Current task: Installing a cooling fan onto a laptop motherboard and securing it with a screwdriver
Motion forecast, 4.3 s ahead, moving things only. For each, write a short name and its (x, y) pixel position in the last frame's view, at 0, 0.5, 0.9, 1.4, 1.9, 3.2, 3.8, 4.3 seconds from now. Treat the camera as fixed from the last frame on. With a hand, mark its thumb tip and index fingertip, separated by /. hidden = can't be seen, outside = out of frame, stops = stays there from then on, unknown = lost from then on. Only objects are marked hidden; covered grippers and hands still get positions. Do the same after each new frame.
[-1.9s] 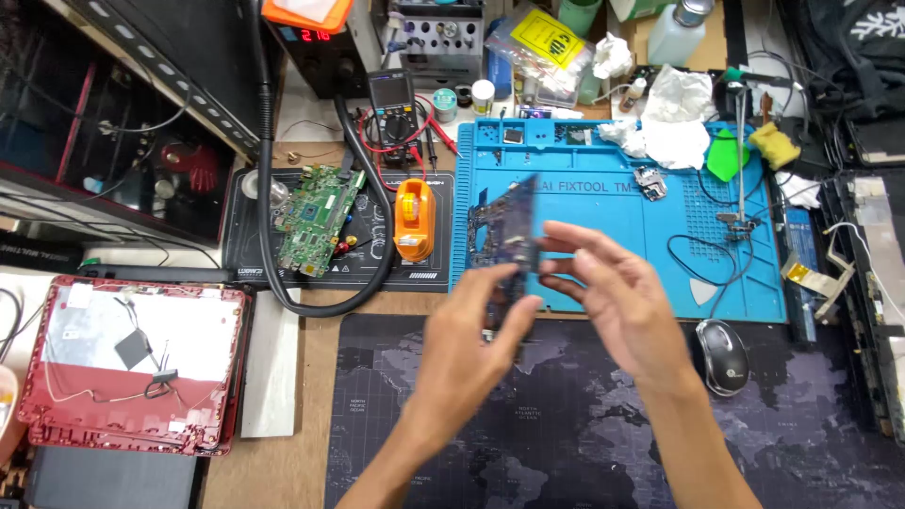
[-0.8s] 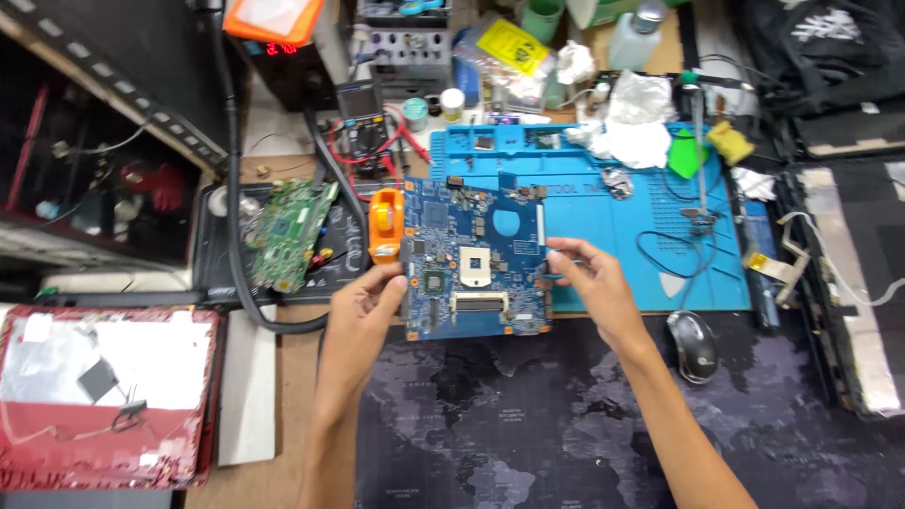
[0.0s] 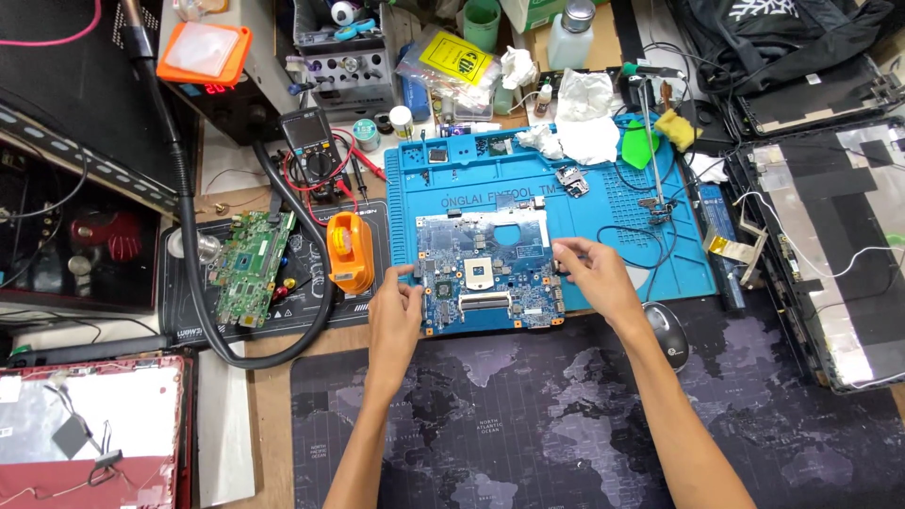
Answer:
small green CPU chip: (498, 147) (498, 147) (498, 147) (498, 147) (498, 147) (491, 145) (503, 128) (456, 209)
left hand: (415, 289)/(411, 270) (421, 234)/(425, 226) (403, 206)/(414, 200) (406, 208)/(417, 202) (406, 209)/(417, 203) (405, 209)/(414, 203) (404, 209)/(412, 202) (442, 211)/(450, 199)
right hand: (555, 249)/(554, 244) (552, 168)/(534, 149) (601, 136)/(593, 129) (549, 146)/(538, 139) (512, 145)/(520, 149) (504, 141)/(508, 164) (521, 123)/(520, 150) (474, 208)/(476, 227)

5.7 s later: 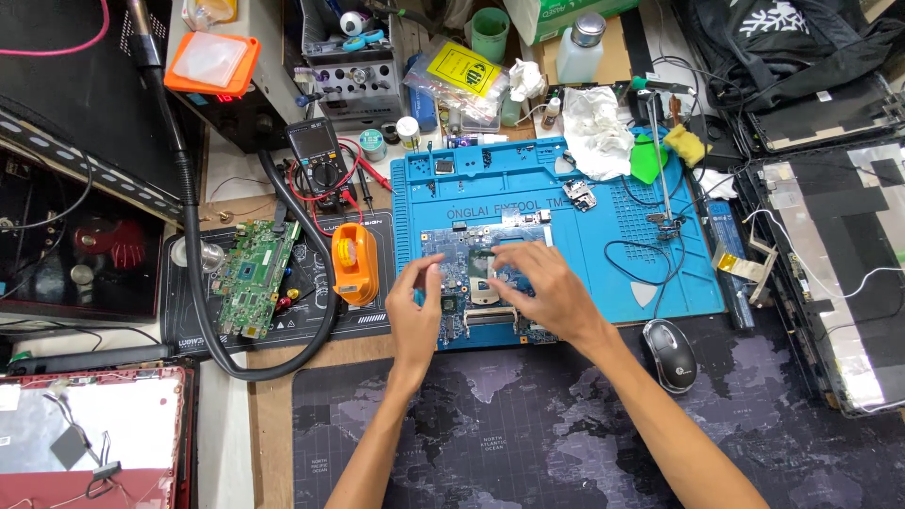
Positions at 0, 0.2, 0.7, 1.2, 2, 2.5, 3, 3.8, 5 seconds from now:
small green CPU chip: (482, 263) (496, 254) (498, 260) (481, 286) (480, 286) (480, 287) (480, 287) (478, 286) (473, 277)
left hand: (433, 265)/(444, 253) (425, 276)/(434, 265) (437, 277)/(437, 261) (451, 293)/(459, 283) (459, 304)/(471, 289) (459, 304)/(471, 289) (459, 304)/(472, 289) (459, 303)/(472, 286) (433, 300)/(441, 270)
right hand: (491, 281)/(491, 267) (504, 274)/(504, 258) (509, 274)/(512, 261) (498, 295)/(493, 279) (497, 297)/(493, 278) (494, 297)/(490, 273) (495, 298)/(490, 273) (493, 296)/(489, 274) (555, 279)/(550, 259)

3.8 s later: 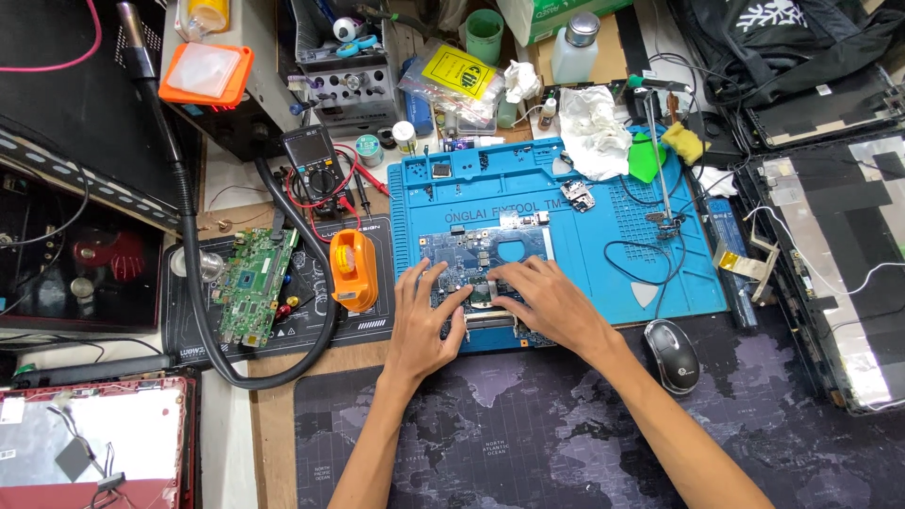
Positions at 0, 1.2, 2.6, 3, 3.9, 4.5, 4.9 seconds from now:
left hand: (459, 308)/(472, 290) (433, 305)/(440, 274) (438, 292)/(457, 285) (438, 293)/(458, 285) (436, 293)/(458, 282) (437, 292)/(460, 280) (436, 293)/(459, 274)
right hand: (492, 300)/(489, 277) (555, 282)/(549, 262) (483, 290)/(485, 265) (483, 291)/(484, 265) (484, 291)/(485, 264) (479, 303)/(483, 279) (483, 283)/(489, 278)

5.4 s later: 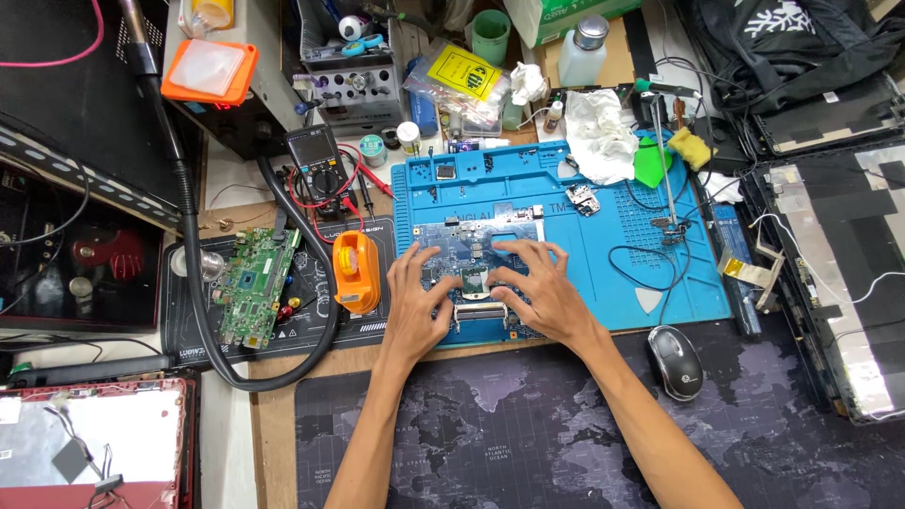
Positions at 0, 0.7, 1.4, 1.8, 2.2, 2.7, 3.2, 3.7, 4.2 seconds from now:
precision screwdriver: hidden hidden hidden hidden (345, 94) (389, 146) (496, 247) (509, 254) (488, 266)
left hand: (441, 297)/(461, 287) (442, 297)/(460, 287) (426, 276)/(436, 263) stops
right hand: (491, 291)/(490, 284) (489, 289)/(492, 285) (450, 245)/(444, 240) (355, 149)/(335, 110) (344, 124)/(341, 95) (376, 169)/(374, 140) (494, 254)/(517, 208) (513, 255)/(531, 219) (490, 270)/(485, 254)

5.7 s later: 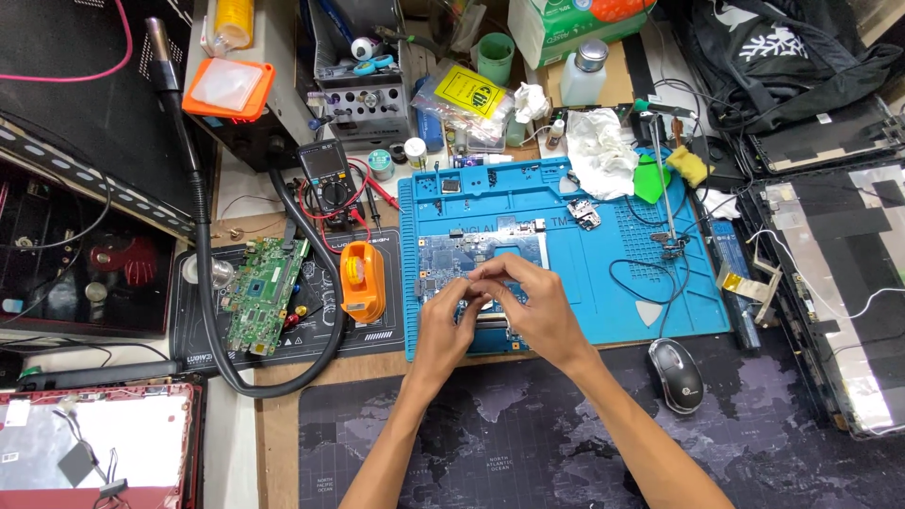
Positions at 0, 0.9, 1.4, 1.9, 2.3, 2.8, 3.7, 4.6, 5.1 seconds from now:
left hand: (487, 297)/(488, 301) (492, 293)/(489, 299) (491, 295)/(490, 306) (490, 294)/(490, 306) (492, 294)/(483, 300) (490, 297)/(482, 301) (495, 299)/(480, 304) (493, 298)/(478, 305) (484, 295)/(471, 309)
right hand: (476, 283)/(469, 282) (477, 279)/(480, 279) (474, 282)/(481, 281) (477, 278)/(485, 278) (480, 276)/(478, 276) (470, 282)/(472, 281) (486, 288)/(474, 287) (478, 289)/(476, 288) (474, 293)/(476, 301)

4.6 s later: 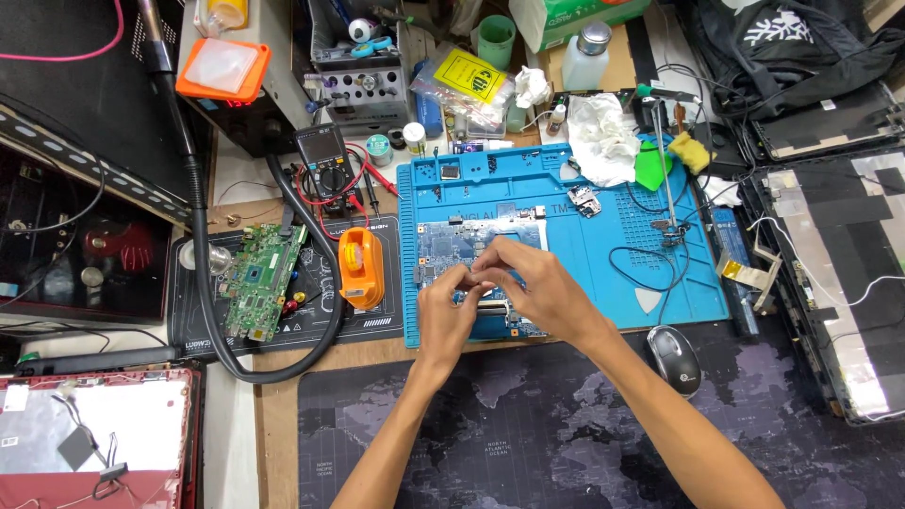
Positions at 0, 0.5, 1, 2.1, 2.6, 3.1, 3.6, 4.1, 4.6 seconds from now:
left hand: (493, 285)/(478, 292) (483, 282)/(470, 295) (493, 286)/(472, 296) (484, 295)/(477, 296) (477, 292)/(475, 299) (469, 291)/(480, 300) (468, 288)/(468, 303) (479, 297)/(472, 302) (474, 295)/(476, 300)
right hand: (478, 275)/(476, 274) (474, 279)/(476, 287) (475, 274)/(471, 277) (489, 281)/(462, 270) (495, 280)/(471, 278) (489, 278)/(472, 281) (493, 294)/(456, 292) (496, 284)/(453, 281) (493, 280)/(480, 291)

